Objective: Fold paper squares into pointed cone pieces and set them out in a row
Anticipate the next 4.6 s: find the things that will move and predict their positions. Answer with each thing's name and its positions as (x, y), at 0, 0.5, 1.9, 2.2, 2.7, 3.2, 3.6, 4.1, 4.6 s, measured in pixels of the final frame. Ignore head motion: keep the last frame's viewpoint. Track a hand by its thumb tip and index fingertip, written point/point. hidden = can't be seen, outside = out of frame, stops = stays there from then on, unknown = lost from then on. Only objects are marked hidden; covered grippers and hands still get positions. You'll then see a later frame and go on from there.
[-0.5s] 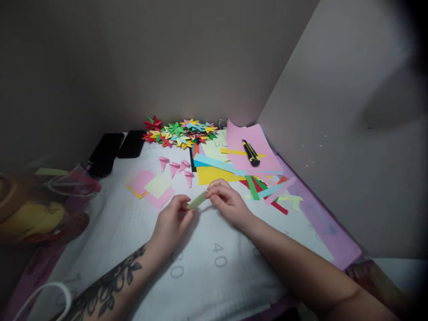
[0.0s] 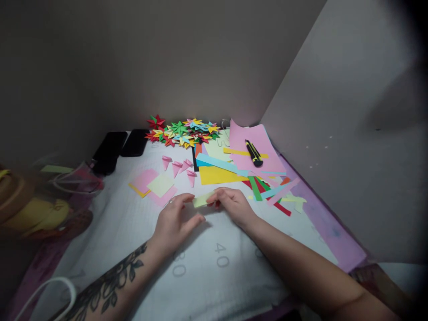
left hand: (196, 213)/(192, 200) (190, 204)/(186, 196) (194, 223)/(207, 212) (196, 222)/(208, 212) (198, 223)/(207, 215) (195, 224)/(206, 215) (189, 215)/(203, 209) (194, 212)/(199, 213) (193, 215)/(202, 215)
right hand: (213, 193)/(208, 204) (208, 211)/(199, 211) (208, 201)/(209, 204) (208, 201)/(208, 204) (208, 201)/(209, 204) (210, 200)/(212, 195) (214, 206)/(205, 210) (213, 209)/(200, 212) (202, 203)/(201, 206)

